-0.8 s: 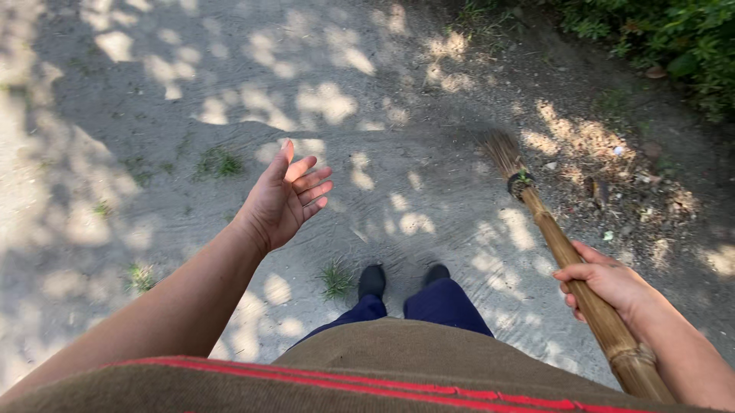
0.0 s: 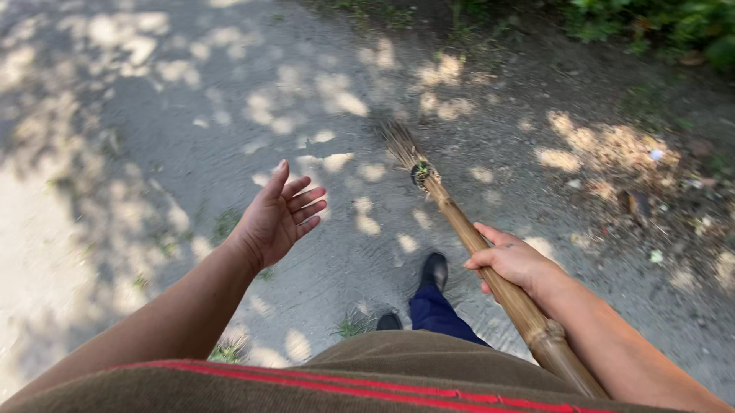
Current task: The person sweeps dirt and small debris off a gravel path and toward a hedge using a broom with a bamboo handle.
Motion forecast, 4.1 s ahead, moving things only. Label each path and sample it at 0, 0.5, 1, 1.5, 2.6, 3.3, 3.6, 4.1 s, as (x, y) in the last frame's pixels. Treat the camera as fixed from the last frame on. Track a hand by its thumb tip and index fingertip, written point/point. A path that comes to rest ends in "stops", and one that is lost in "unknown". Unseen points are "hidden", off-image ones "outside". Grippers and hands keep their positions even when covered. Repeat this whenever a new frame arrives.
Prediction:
bamboo-handled broom: (482, 255) (714, 309) (461, 141) (556, 130) (560, 89) (713, 94) outside outside
left hand: (284, 162)/(313, 179) (430, 66)/(444, 99) outside/(402, 32) outside outside outside outside outside
right hand: (471, 267)/(480, 226) (682, 304)/(715, 276) (444, 138)/(460, 111) (529, 115)/(569, 115) (543, 67)/(576, 67) (704, 66)/(716, 65) outside outside

